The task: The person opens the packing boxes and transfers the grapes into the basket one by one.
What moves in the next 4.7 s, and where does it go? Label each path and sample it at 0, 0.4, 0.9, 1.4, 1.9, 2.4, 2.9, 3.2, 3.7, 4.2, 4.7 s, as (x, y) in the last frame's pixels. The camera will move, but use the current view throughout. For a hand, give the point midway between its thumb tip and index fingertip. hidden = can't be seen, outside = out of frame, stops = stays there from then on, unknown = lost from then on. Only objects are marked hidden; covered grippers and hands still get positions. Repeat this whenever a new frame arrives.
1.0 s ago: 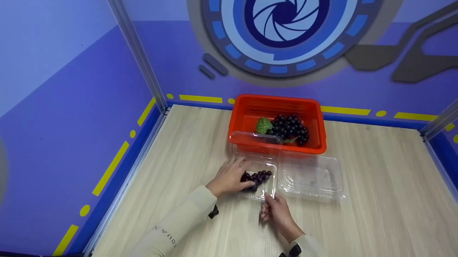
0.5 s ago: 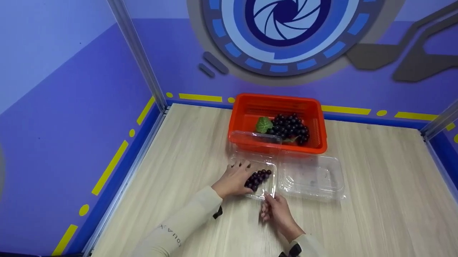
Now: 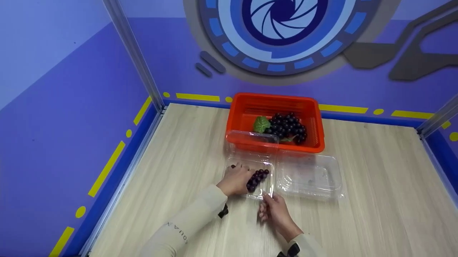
bunch of dark purple grapes: (254, 178) (252, 179) (252, 165) (254, 138) (259, 110) (254, 119) (249, 127) stops
left hand: (255, 183) (254, 180) (257, 167) (258, 139) (264, 113) (262, 107) (253, 133) (251, 141) (250, 157) unknown

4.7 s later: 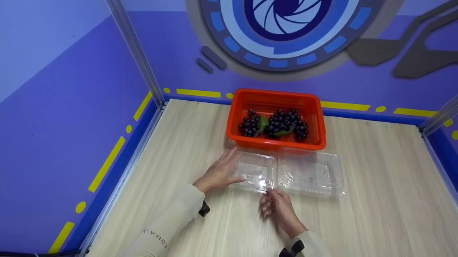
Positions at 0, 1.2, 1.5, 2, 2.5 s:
left hand: (246, 169) (227, 178) (226, 184) stops

